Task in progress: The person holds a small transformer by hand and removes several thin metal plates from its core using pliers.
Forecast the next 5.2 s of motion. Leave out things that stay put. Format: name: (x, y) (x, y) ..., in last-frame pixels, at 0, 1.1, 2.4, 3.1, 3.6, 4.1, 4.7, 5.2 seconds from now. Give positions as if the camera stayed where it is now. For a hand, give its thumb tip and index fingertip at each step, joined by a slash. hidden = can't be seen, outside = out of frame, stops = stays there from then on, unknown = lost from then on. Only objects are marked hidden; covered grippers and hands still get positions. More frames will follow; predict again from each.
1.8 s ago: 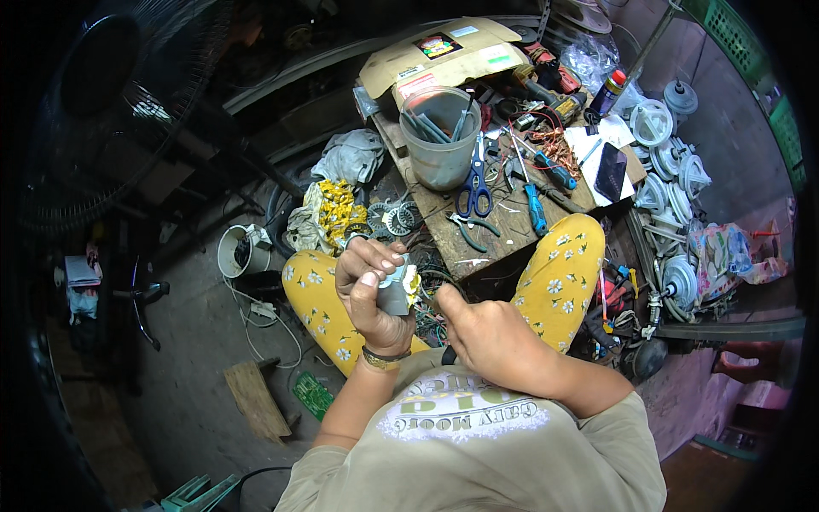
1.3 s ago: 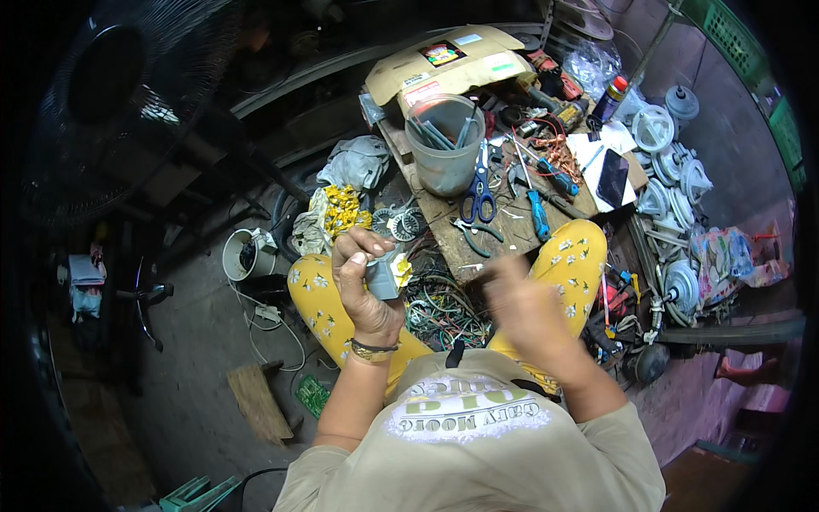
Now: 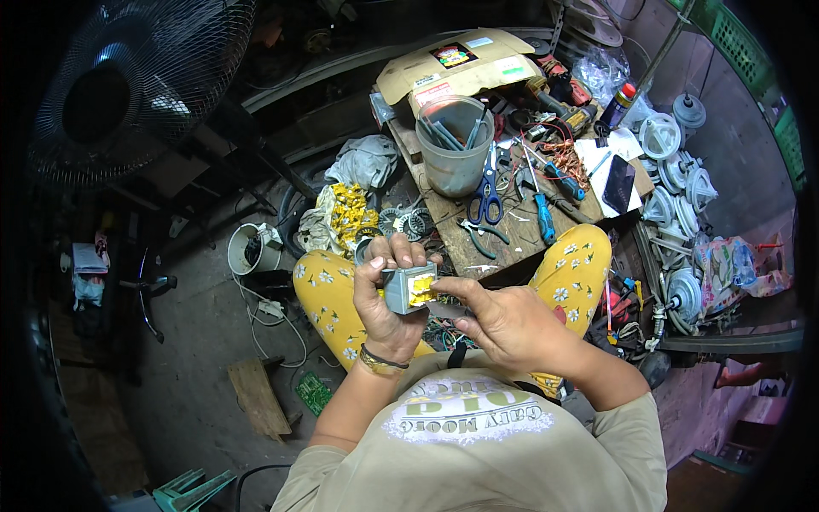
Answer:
small grey transformer with yellow tape: (411, 288) (419, 268) (431, 271) (416, 278) (417, 279) (403, 276) (411, 278) (414, 278)
teal-handled cutting pliers: (480, 233) (480, 233) (480, 233) (480, 233) (480, 233) (480, 233) (498, 239) (457, 269)
red and white utility knife: (448, 301) hidden (483, 270) (491, 298) (471, 290) (513, 214) (510, 208) (510, 208)
left hand: (378, 259)/(389, 270) (414, 271)/(408, 252) (415, 265)/(419, 252) (393, 249)/(411, 260) (399, 255)/(410, 258) (382, 259)/(395, 256) (388, 258)/(401, 256) (395, 264)/(399, 259)
right hand: (459, 326)/(441, 281) (450, 296)/(434, 267) (454, 245)/(455, 251) (458, 303)/(455, 258) (459, 286)/(452, 258) (473, 233)/(483, 215) (496, 265)/(483, 245) (468, 302)/(460, 280)

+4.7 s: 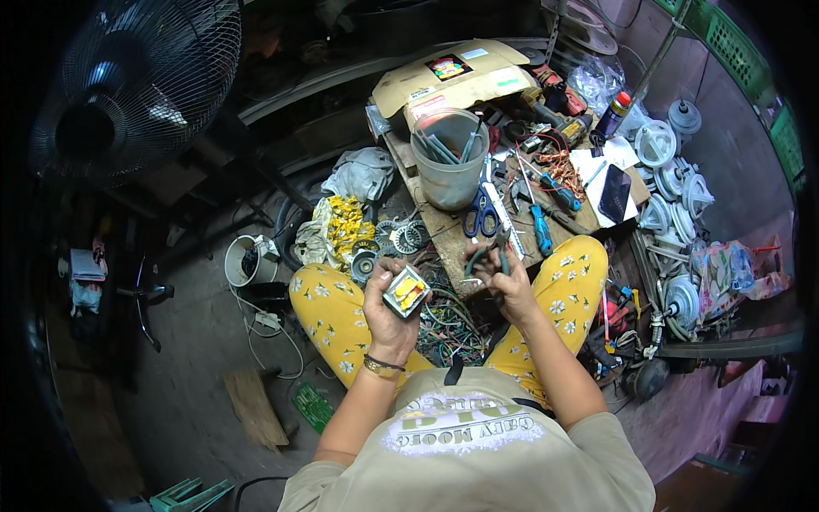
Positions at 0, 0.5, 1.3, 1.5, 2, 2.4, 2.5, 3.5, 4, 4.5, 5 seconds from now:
small grey transformer with yellow tape: (407, 292) (410, 292) (419, 294) (422, 297) (408, 293) (436, 282) (436, 284) (438, 300) (442, 304) (459, 321) (462, 315)
teal-handled cutting pliers: (493, 253) (452, 284) (457, 300) (458, 306) (509, 283) (483, 242) stops
left hand: (384, 272)/(397, 270) (391, 278)/(395, 273) (401, 278)/(408, 274) (405, 284)/(410, 279) (389, 277)/(403, 274) (414, 275)/(435, 264) (413, 273)/(433, 266) (421, 294)/(431, 275) (434, 309)/(427, 278) (479, 337)/(445, 293) (445, 318)/(450, 286)
right hand: (492, 277)/(479, 258) (464, 315)/(456, 294) (446, 307)/(463, 313) (444, 309)/(453, 326) (500, 293)/(498, 311) (497, 255)/(495, 245) (488, 254)/(489, 246) (451, 311)/(461, 301) (465, 320)/(465, 321) (481, 336)/(484, 334) (484, 329)/(483, 330)

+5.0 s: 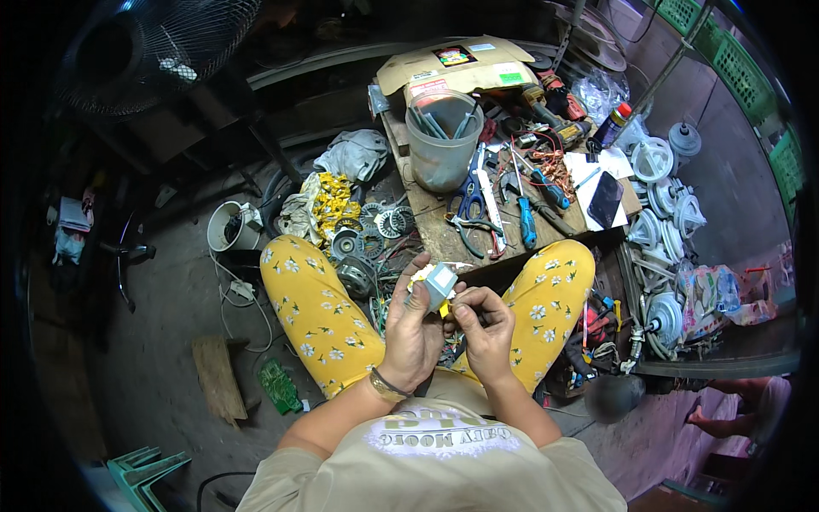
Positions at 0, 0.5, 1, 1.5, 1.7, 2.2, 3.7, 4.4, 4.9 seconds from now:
small grey transformer with yellow tape: (434, 287) (433, 291) (443, 303) (413, 279) (417, 285) (404, 285) (404, 295) stops
teal-handled cutting pliers: (468, 228) (468, 228) (468, 228) (468, 228) (468, 228) (466, 232) (443, 280) (444, 300) (436, 307)
left hand: (415, 284)/(425, 257) (435, 296)/(425, 262) (464, 318)/(439, 278) (415, 272)/(409, 254) (414, 273)/(417, 258) (387, 270)/(404, 260) (372, 262)/(415, 271) (379, 260)/(414, 269) (372, 264)/(418, 273)
right hand: (456, 306)/(455, 308) (454, 307)/(457, 305) (464, 315)/(468, 313) (444, 297)/(447, 284) (438, 295)/(441, 283) (449, 251)/(455, 238) (467, 294)/(455, 276) (461, 318)/(454, 322) (442, 330)/(454, 336)

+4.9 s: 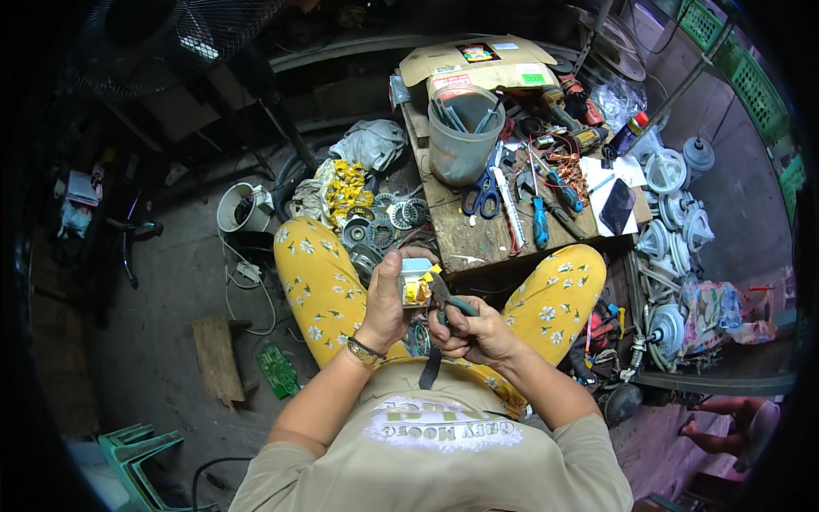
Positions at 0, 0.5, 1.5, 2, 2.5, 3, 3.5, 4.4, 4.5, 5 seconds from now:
small grey transformer with yellow tape: (417, 283) (425, 290) (445, 272) (437, 285) (433, 277) (412, 274) (408, 280) (415, 288) (421, 293) (427, 298)
teal-handled cutting pliers: (447, 298) (451, 315) (500, 281) (488, 294) (496, 282) (474, 294) (458, 296) (464, 309) (478, 293) (479, 274)
left hand: (389, 249)/(433, 263) (390, 257)/(444, 267) (440, 284)/(443, 251) (443, 309)/(438, 264) (427, 291)/(439, 244) (377, 240)/(408, 239) (369, 246)/(387, 241) (399, 257)/(392, 250) (404, 259)/(401, 250) (409, 264)/(408, 257)
right hand: (454, 321)/(464, 328) (457, 353)/(474, 345) (494, 300)/(488, 296) (505, 309)/(492, 291) (492, 296)/(487, 290) (480, 320)/(474, 292) (475, 327)/(469, 300) (472, 327)/(469, 311) (469, 318)/(471, 301) (442, 299)/(454, 283)

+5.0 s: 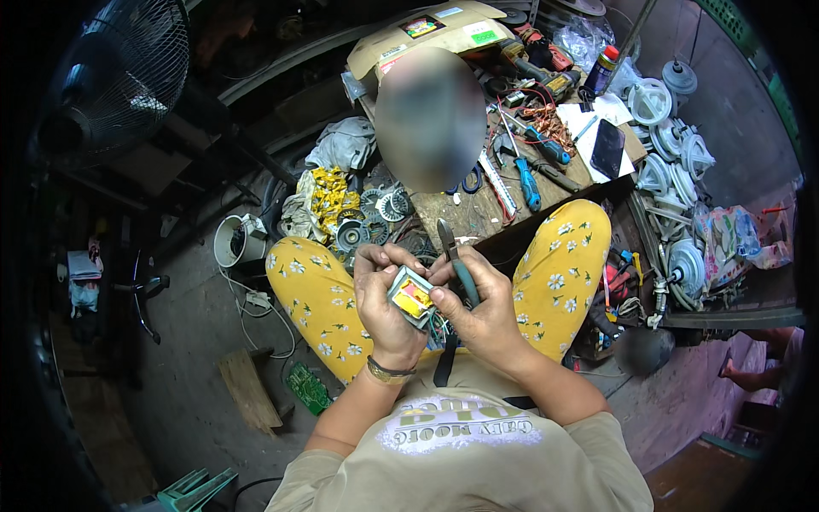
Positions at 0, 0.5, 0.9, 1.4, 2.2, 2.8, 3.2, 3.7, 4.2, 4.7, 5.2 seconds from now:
small grey transformer with yellow tape: (413, 297) (409, 288) (399, 292) (399, 296) (404, 287) (405, 263) (393, 261) (406, 288) (402, 291) (412, 297) (410, 298)
teal-handled cutting pliers: (458, 264) (488, 288) (459, 293) (461, 294) (471, 238) (470, 210) stops
left hand: (387, 266)/(385, 259) (390, 257)/(392, 252) (360, 261)/(369, 257) (346, 273)/(367, 263) (381, 251)/(397, 249) (377, 248)/(404, 247) (373, 249)/(392, 244) (364, 251)/(391, 261) (355, 252)/(386, 263) (366, 257)/(399, 273) (361, 256)/(394, 271)
right hand: (428, 296)/(438, 276) (498, 310)/(487, 283) (484, 322)/(471, 295) (487, 321)/(473, 296) (475, 252)/(481, 238) (476, 221)/(484, 209) (425, 281)/(430, 270) (427, 289)/(431, 293) (431, 295)/(433, 295) stops

